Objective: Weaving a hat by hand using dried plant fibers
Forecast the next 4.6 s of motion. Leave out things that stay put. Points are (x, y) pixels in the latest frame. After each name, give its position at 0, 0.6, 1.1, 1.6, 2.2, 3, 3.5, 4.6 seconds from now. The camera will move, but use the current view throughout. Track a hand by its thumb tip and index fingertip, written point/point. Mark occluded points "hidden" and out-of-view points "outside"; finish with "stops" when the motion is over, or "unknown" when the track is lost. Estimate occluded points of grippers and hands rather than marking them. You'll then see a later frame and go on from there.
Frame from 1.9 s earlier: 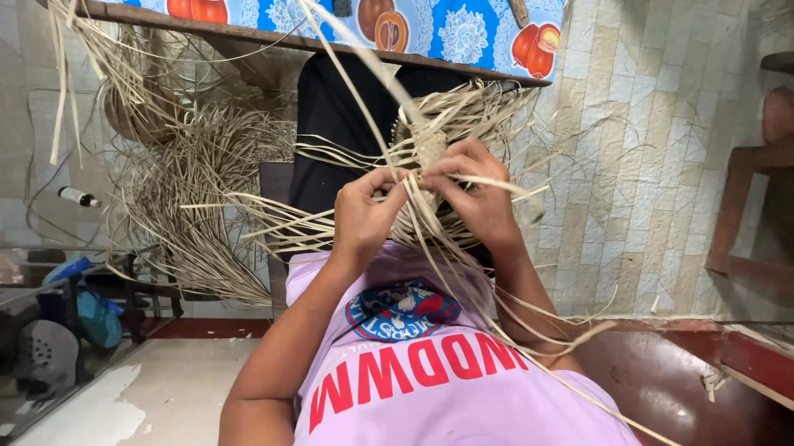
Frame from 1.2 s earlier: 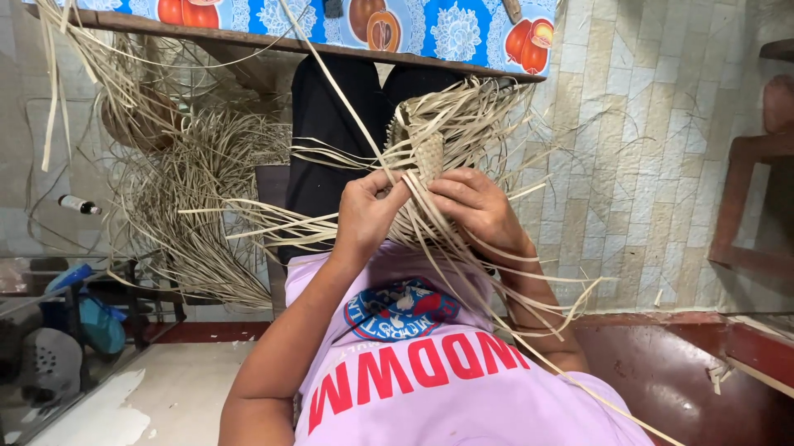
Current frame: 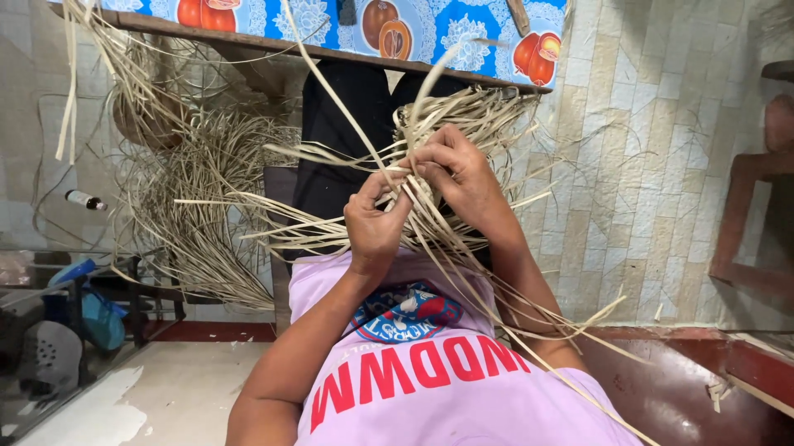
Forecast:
left hand: (414, 187)/(408, 174) (413, 178)/(415, 175) (416, 166)/(419, 168) (426, 165)/(423, 181) (358, 230)/(380, 188) (410, 179)/(400, 187) (418, 191)/(412, 195) (419, 195)/(410, 196)
right hand: (417, 162)/(407, 165) (433, 171)/(437, 178) (449, 186)/(453, 152) (432, 170)/(438, 170) (414, 219)/(411, 179) (401, 223)/(403, 198) (377, 215)/(372, 212) (353, 238)/(355, 235)

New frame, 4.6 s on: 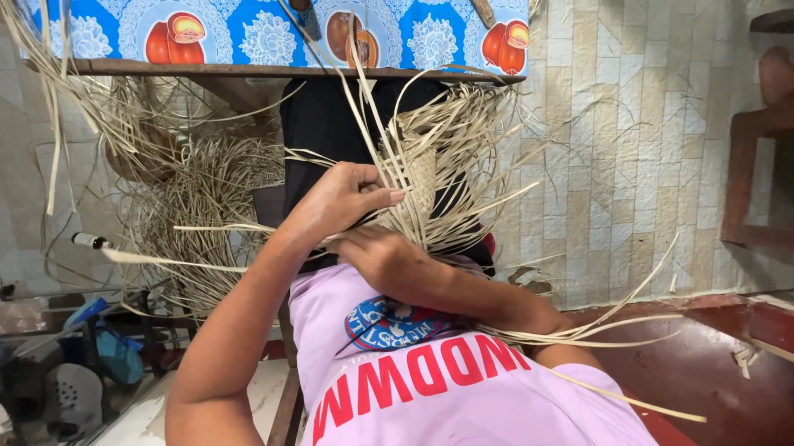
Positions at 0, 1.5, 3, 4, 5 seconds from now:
partly woven straw hat with loose fibers: (412, 188) (415, 189) (408, 195) (396, 195) (392, 190)
left hand: (396, 202)/(389, 204) (379, 207)/(385, 205) (378, 193)/(382, 202) (385, 189)/(382, 196) (388, 183)/(382, 177)
right hand: (334, 253)/(337, 249) (407, 228)/(392, 217) (402, 204)/(408, 215) (388, 240)/(389, 188) (387, 196)/(377, 178)

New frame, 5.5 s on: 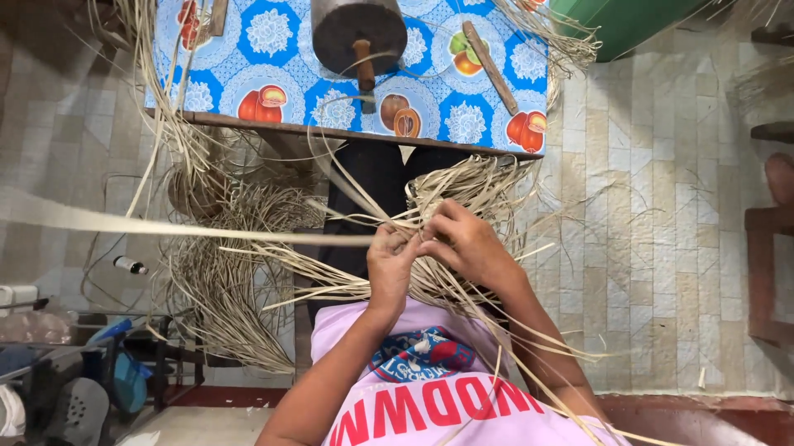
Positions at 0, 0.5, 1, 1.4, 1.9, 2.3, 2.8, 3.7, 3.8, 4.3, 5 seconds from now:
left hand: (429, 233)/(424, 237) (427, 233)/(426, 224) (420, 231)/(421, 231) (412, 224)/(419, 233) (316, 233)/(317, 221) (410, 233)/(409, 229) (413, 239)/(411, 236) (413, 251)/(415, 247) (413, 250)/(416, 247) (423, 251)/(425, 249) (422, 243)/(425, 243)
right hand: (419, 245)/(429, 238) (347, 438)/(347, 435) (395, 304)/(407, 229) (413, 281)/(419, 225) (423, 275)/(417, 225) (422, 280)/(415, 232) (454, 242)/(446, 214) (426, 260)/(414, 256) (436, 250)/(423, 241) (428, 246)/(429, 243) (430, 246)/(433, 230)

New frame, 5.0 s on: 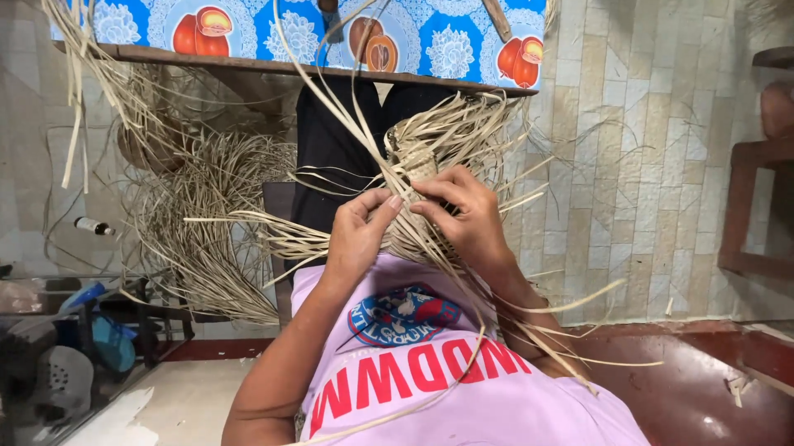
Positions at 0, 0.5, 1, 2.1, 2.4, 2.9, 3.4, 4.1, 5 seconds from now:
left hand: (401, 198)/(405, 198) (399, 196)/(404, 198) (399, 201)/(399, 199) (401, 201)/(409, 201) (396, 201)/(402, 199) (386, 196)/(388, 196) (390, 211)/(391, 209) (391, 208)/(396, 203) (389, 194)/(393, 186)
right hand: (409, 203)/(412, 185) (424, 198)/(425, 206) (410, 208)/(413, 184) (422, 189)/(425, 190) (583, 140)/(572, 148) (427, 208)/(422, 185) (398, 210)/(390, 212) (410, 219)/(400, 212) (407, 225)/(407, 210)

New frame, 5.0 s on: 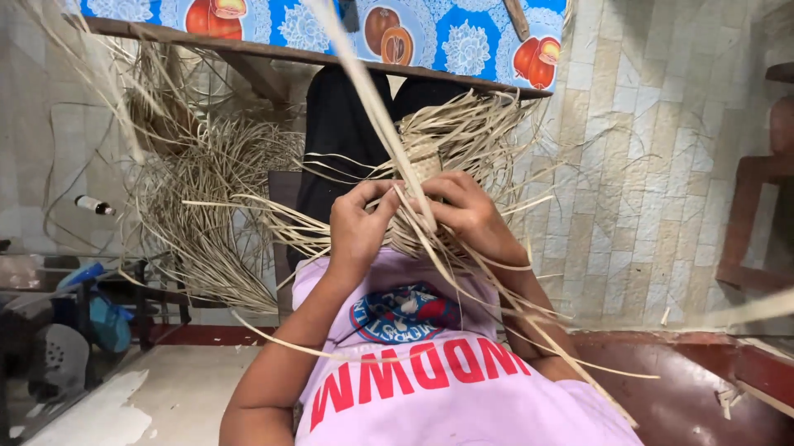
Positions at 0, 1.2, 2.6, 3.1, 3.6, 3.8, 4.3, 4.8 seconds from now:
left hand: (400, 191)/(405, 183) (411, 191)/(412, 189) (411, 178)/(412, 198) (344, 123)/(393, 171) (402, 193)/(395, 164) (362, 190)/(360, 192) (226, 176)/(165, 189) (414, 180)/(406, 186)
right hand: (418, 224)/(418, 209) (408, 184)/(408, 178) (462, 198)/(470, 159) (399, 227)/(391, 194) (400, 224)/(395, 199) (404, 223)/(396, 201) (409, 219)/(420, 173) (426, 212)/(442, 178)

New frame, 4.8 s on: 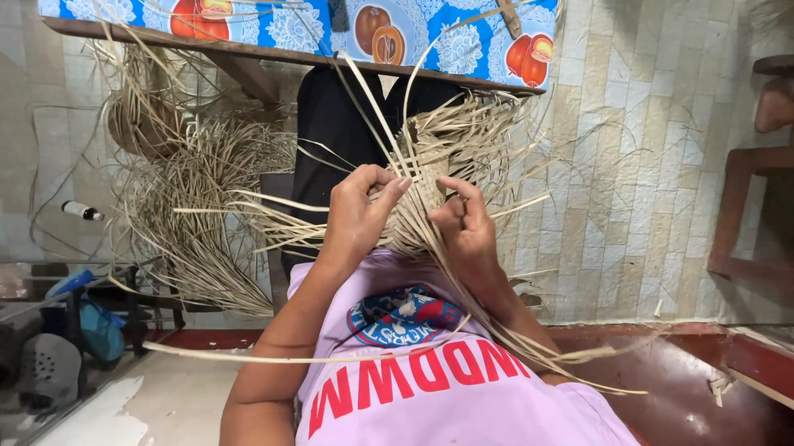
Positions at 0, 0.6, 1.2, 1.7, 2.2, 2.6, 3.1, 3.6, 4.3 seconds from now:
left hand: (408, 182)/(401, 187) (405, 196)/(409, 189) (404, 194)/(408, 186) (404, 190)/(408, 180) (411, 190)/(410, 185) (413, 191)/(409, 182) (411, 185)/(410, 182) (423, 187)/(415, 178) (426, 188)/(413, 186)
right hand: (422, 213)/(437, 179) (410, 192)/(406, 186) (416, 212)/(408, 206) (411, 190)/(412, 186) (427, 201)/(423, 208) (404, 164)/(416, 151) (428, 223)/(426, 223) (416, 203)/(418, 176) (775, 398)/(785, 363)

